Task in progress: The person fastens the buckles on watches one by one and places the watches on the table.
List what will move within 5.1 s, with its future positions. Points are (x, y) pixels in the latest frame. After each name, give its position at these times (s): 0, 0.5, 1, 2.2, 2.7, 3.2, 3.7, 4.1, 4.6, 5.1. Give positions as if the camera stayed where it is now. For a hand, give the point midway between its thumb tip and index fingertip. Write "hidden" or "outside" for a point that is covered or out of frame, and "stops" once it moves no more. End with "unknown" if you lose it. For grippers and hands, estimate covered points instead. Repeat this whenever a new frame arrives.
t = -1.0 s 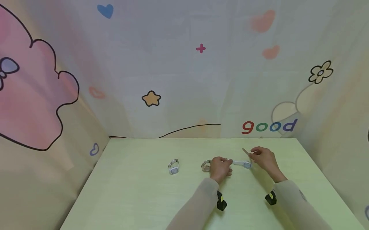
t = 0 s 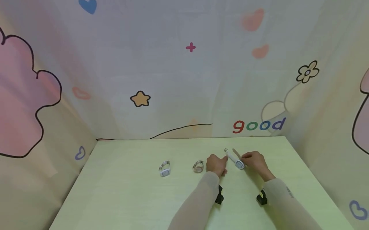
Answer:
white watch with pale blue face and buckle strap: (239, 163) (238, 165) (238, 167) (241, 164) (243, 161) (234, 159) (226, 162) (215, 165) (203, 166) (197, 168)
left hand: (225, 157) (229, 157) (230, 160) (234, 153) (236, 148) (229, 144) (221, 145) (212, 148) (197, 148) (192, 149)
right hand: (239, 156) (239, 158) (238, 160) (242, 151) (242, 146) (237, 144) (228, 142) (222, 143) (210, 148) (204, 152)

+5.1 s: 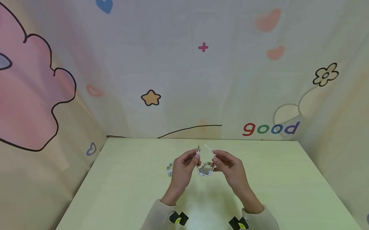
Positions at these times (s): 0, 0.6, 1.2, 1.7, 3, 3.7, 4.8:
left hand: (201, 150) (200, 151) (199, 153) (203, 155) (205, 153) (205, 154) (207, 158)
right hand: (213, 153) (210, 157) (209, 160) stops

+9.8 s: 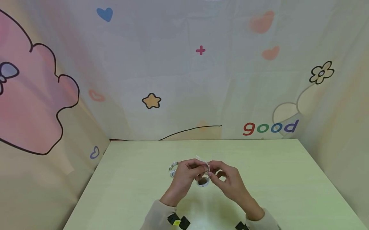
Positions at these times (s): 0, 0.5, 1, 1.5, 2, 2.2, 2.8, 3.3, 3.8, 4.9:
right hand: (208, 166) (208, 166) (211, 166) (213, 169) (212, 169) (212, 169) (213, 163) (213, 160) (215, 162) (210, 162)

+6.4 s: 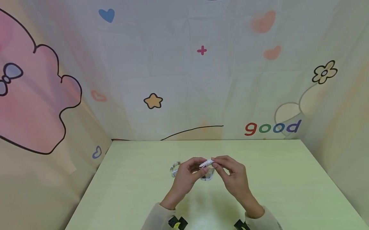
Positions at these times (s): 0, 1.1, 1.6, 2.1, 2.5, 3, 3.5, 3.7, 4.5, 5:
white watch with pale blue face and buckle strap: (207, 171) (207, 172) (206, 171) (205, 173) (206, 173) (206, 174) (206, 174) (206, 174) (227, 167) (237, 165)
left hand: (208, 162) (204, 167) (204, 164) (205, 165) (206, 164) (205, 163) (203, 164) (204, 162) (222, 159) (230, 157)
right hand: (213, 160) (211, 162) (210, 163) (208, 165) (210, 164) (211, 163) (210, 164) (210, 163) (230, 158) (239, 156)

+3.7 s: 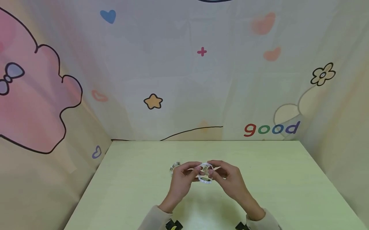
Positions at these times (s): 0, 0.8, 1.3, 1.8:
white watch with pale blue face and buckle strap: (205, 174) (226, 167) (236, 165) (239, 166)
left hand: (203, 162) (221, 160) (230, 157) (233, 158)
right hand: (210, 163) (230, 158) (238, 157) (240, 156)

